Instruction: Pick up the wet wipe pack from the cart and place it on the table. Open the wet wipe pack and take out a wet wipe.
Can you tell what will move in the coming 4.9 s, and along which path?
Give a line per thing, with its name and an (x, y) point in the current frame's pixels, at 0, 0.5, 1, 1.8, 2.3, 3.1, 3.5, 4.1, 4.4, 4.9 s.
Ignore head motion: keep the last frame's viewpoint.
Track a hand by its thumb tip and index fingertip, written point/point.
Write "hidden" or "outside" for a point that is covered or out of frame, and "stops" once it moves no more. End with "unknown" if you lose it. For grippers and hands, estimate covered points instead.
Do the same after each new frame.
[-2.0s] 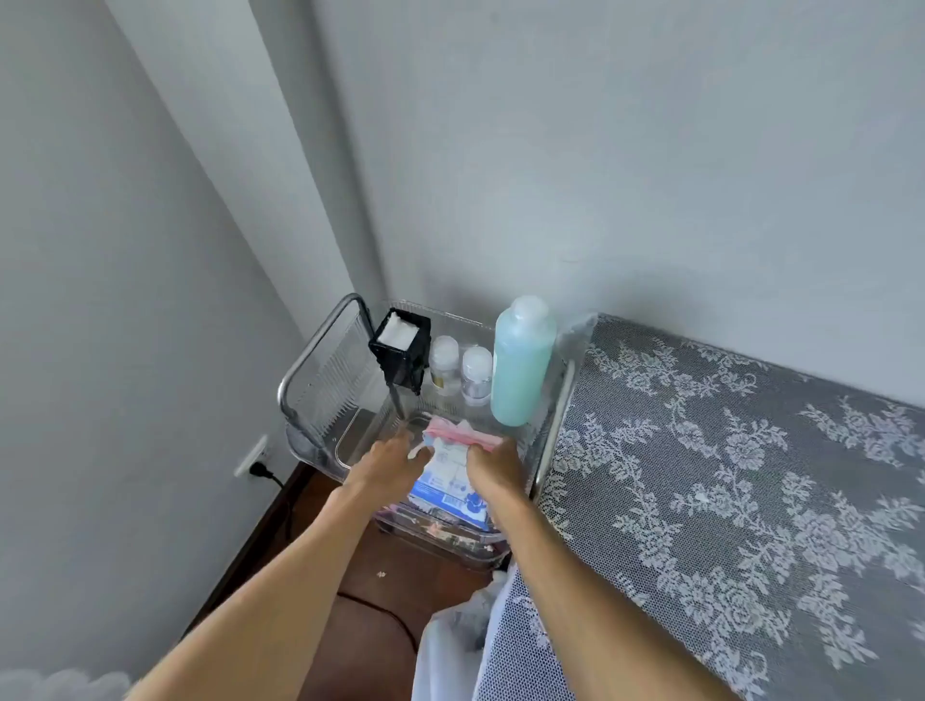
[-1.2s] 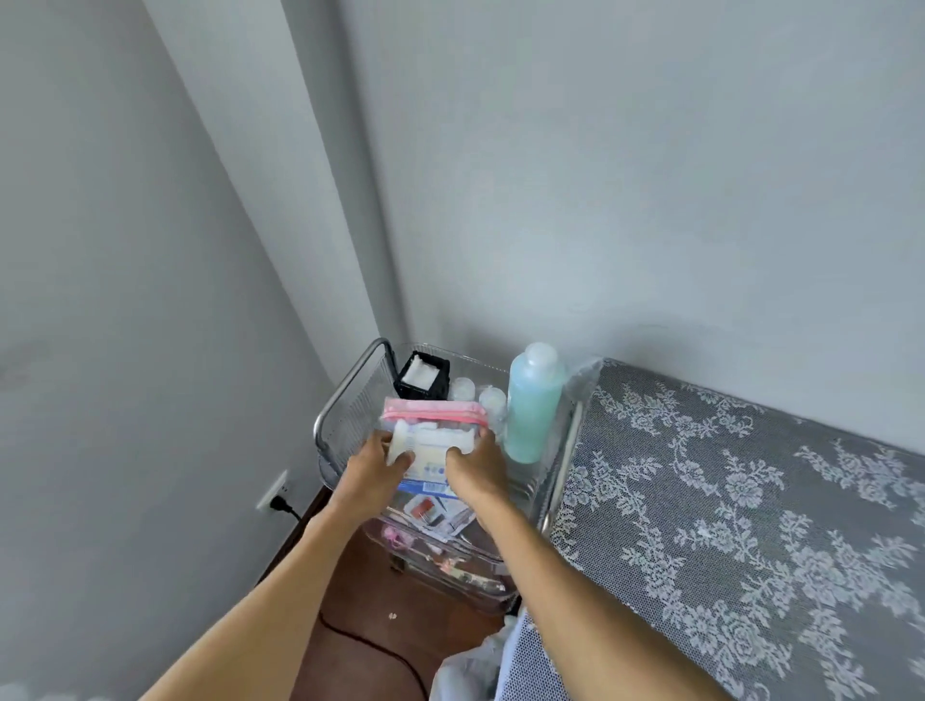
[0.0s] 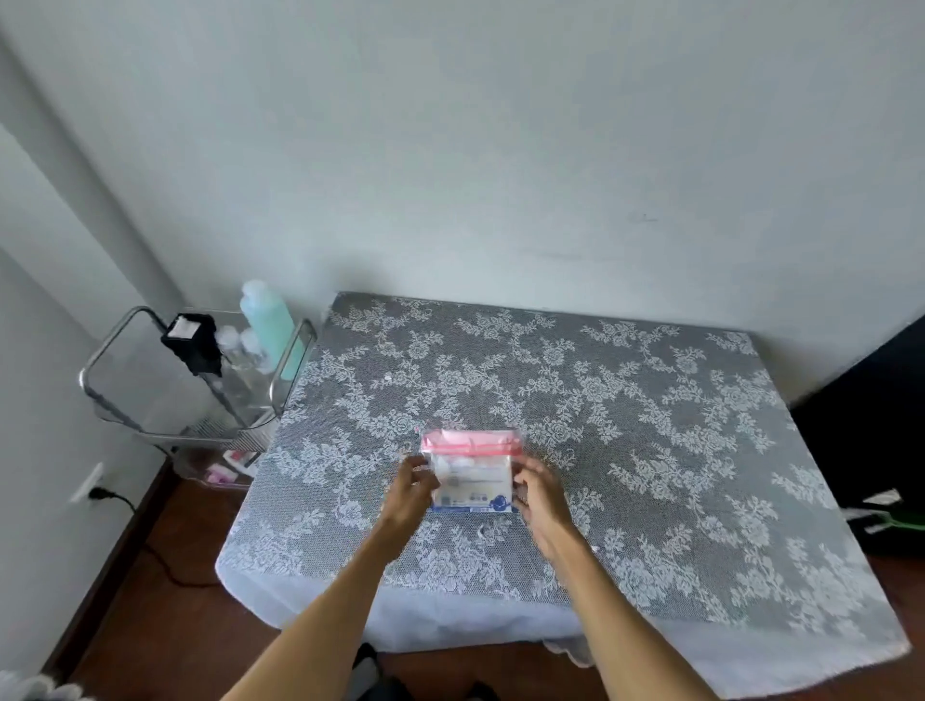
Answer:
pink-topped wet wipe pack: (471, 471) (480, 499) (497, 502) (500, 521) (504, 517) (506, 516) (510, 518) (506, 502) stops
left hand: (435, 476)/(434, 467) (426, 461)/(446, 481) (454, 488)/(468, 493) (486, 503)/(486, 507) (481, 508)/(485, 499) (486, 489)/(485, 481) (471, 496)/(477, 490) (474, 487)/(479, 477) (482, 471)/(485, 460) (469, 472)/(478, 470)
right hand: (517, 478)/(506, 472) (542, 472)/(527, 486) (538, 488)/(527, 479) (521, 512)/(512, 506) (513, 509)/(505, 501) (514, 501)/(517, 493) (517, 517)/(513, 495) (517, 489)/(515, 484) (500, 485)/(499, 467) (510, 475)/(505, 459)

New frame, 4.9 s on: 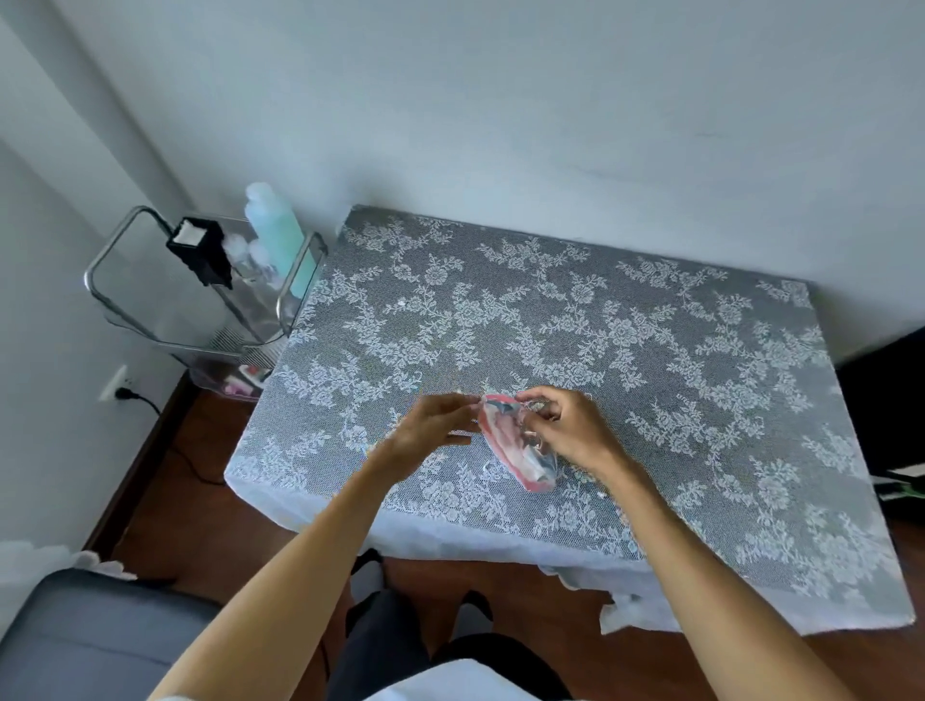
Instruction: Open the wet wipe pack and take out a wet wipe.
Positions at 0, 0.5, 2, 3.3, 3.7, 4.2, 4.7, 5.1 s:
pink-topped wet wipe pack: (516, 444) (525, 448) (504, 445) (491, 442) (499, 440) (509, 436) (507, 449) (513, 447)
left hand: (478, 410)/(488, 409) (480, 403)/(493, 414) (487, 414)/(486, 410) (472, 432)/(473, 425) (483, 412)/(482, 407) (482, 407)/(483, 401) (492, 401)/(492, 390) (473, 413)/(470, 408)
right hand: (521, 416)/(518, 399) (513, 400)/(514, 415) (518, 392)/(521, 391) (523, 409)/(521, 401) (506, 416)/(513, 410) (524, 408)/(517, 391) (510, 413)/(516, 415) (508, 409)/(511, 392)

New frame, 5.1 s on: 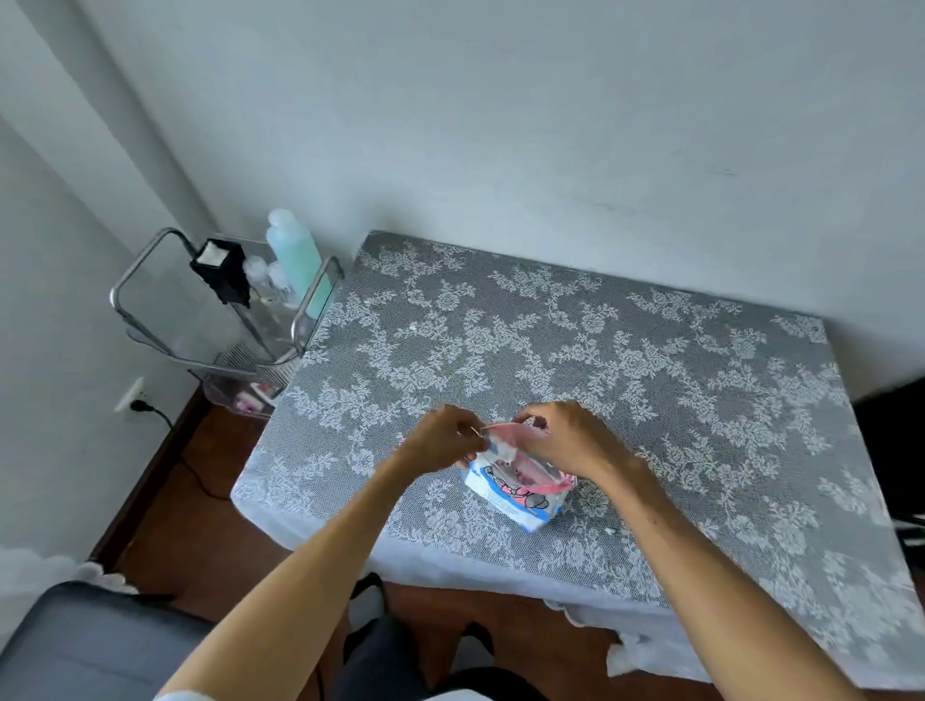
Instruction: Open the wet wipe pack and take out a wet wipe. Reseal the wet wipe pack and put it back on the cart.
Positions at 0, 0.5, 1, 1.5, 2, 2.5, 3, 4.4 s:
pink-topped wet wipe pack: (519, 478) (524, 485) (522, 487) (522, 479) (510, 478) (512, 459) (512, 445) (517, 437)
left hand: (479, 443)/(477, 436) (491, 439)/(490, 430) (498, 430)/(494, 427) (506, 436)/(499, 419) (506, 462)/(501, 448) (484, 447)/(484, 427) (465, 409)/(472, 404) (486, 408)/(489, 393)
right hand: (515, 440)/(519, 422) (510, 437)/(517, 432) (506, 437)/(510, 424) (522, 419)/(531, 421) (544, 436)/(550, 431) (565, 451)/(567, 443) (568, 452)/(566, 444) (559, 419)/(558, 408)

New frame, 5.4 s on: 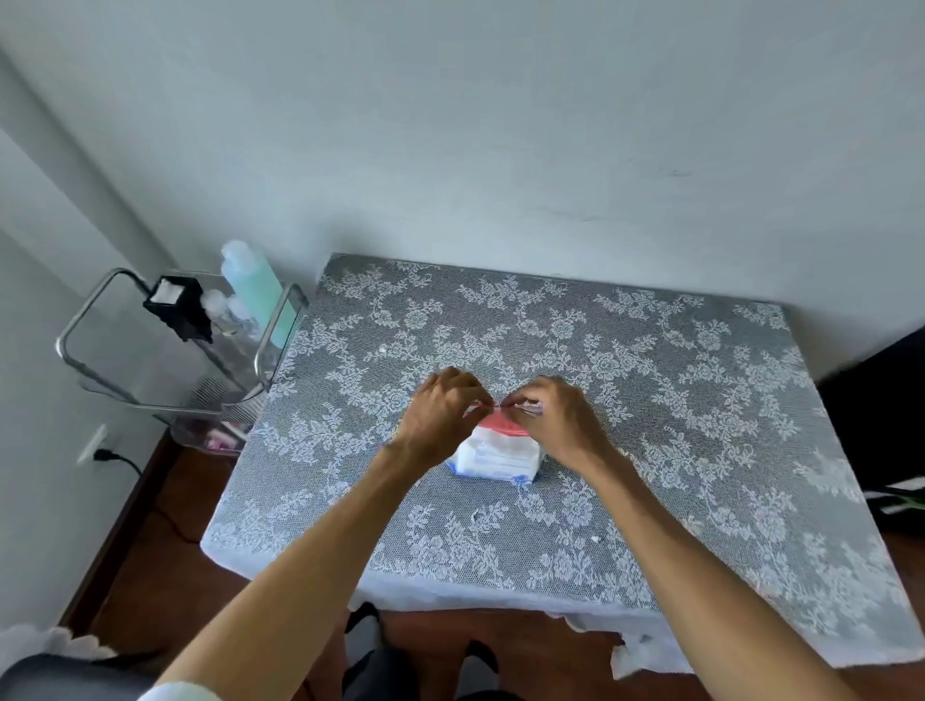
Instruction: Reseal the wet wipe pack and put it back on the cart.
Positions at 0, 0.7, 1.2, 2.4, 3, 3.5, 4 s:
left hand: (491, 407)/(488, 399) (472, 410)/(474, 395) (472, 413)/(473, 397) (456, 398)/(458, 392) (455, 397)/(457, 390) (451, 403)/(450, 396) (470, 403)/(471, 391)
right hand: (506, 416)/(510, 402) (518, 411)/(520, 404) (492, 411)/(492, 388) (471, 400)/(475, 389) (462, 398)/(472, 391) (462, 400)/(474, 392) (490, 396)/(490, 387)

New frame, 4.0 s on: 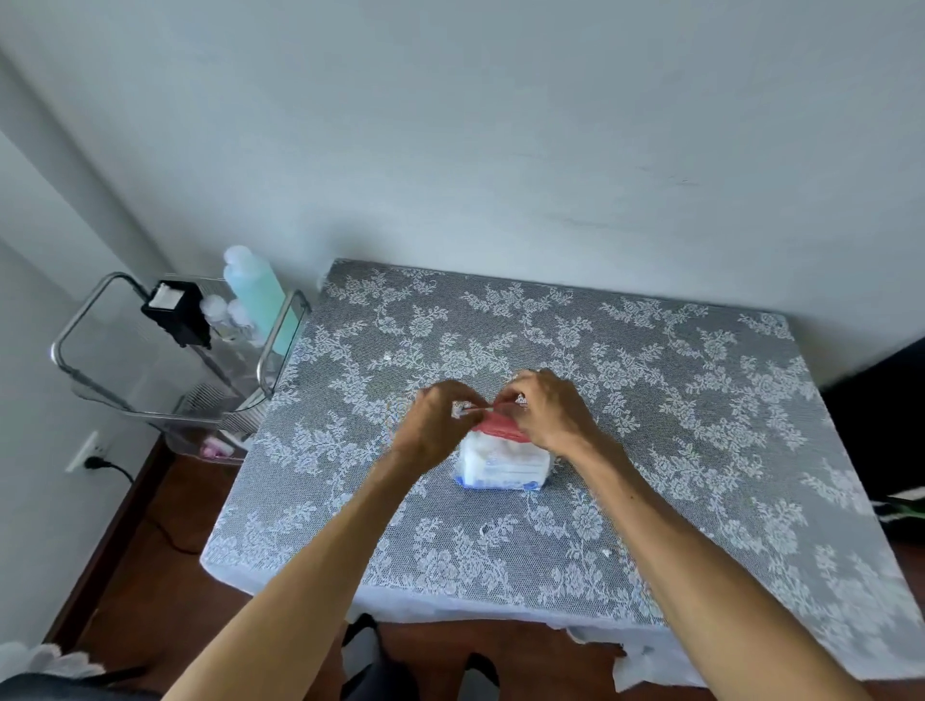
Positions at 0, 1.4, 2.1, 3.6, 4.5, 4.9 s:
left hand: (482, 414)/(483, 402) (495, 413)/(496, 413) (511, 411)/(510, 409) (533, 415)/(531, 410) (534, 411)/(528, 406) (507, 411)/(507, 408)
right hand: (502, 407)/(502, 397) (524, 421)/(525, 411) (546, 422)/(542, 413) stops

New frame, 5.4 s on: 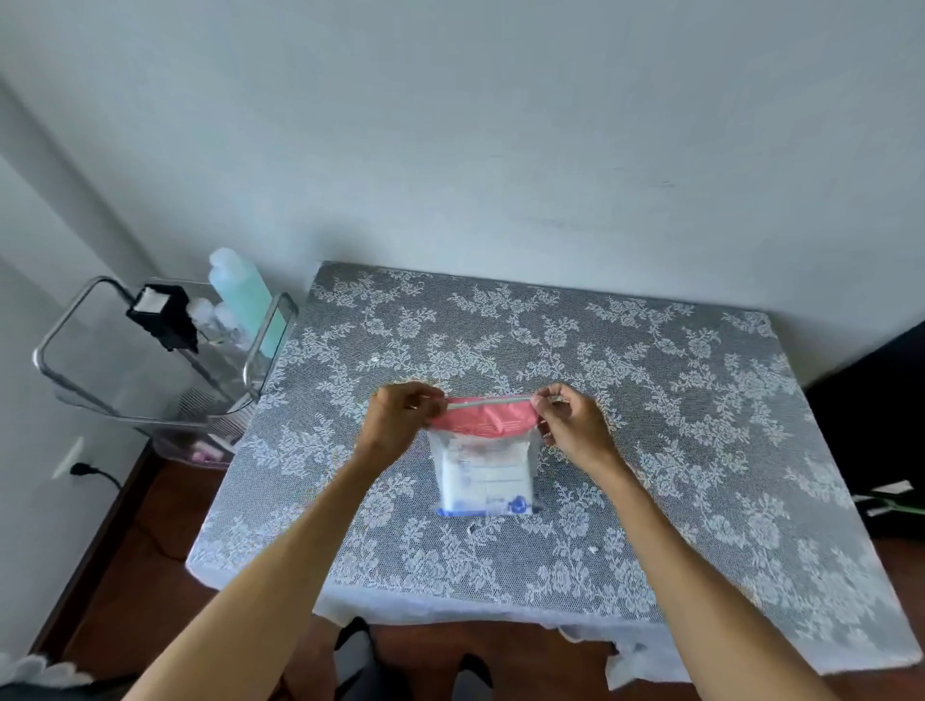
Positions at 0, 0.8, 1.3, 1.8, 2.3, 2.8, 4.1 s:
pink-topped wet wipe pack: (484, 458) (472, 466) stops
left hand: (440, 408)/(443, 398) (458, 449)/(437, 412) (459, 470)/(444, 435) (469, 461)/(451, 427) (462, 452)/(460, 429) (461, 445)/(446, 410) (461, 460)/(444, 426)
right hand: (536, 399)/(535, 404) (495, 446)/(502, 410) (471, 460)/(462, 431) (470, 461)/(474, 430) (471, 451)/(470, 428) (467, 456)/(477, 419) (470, 460)/(489, 425)

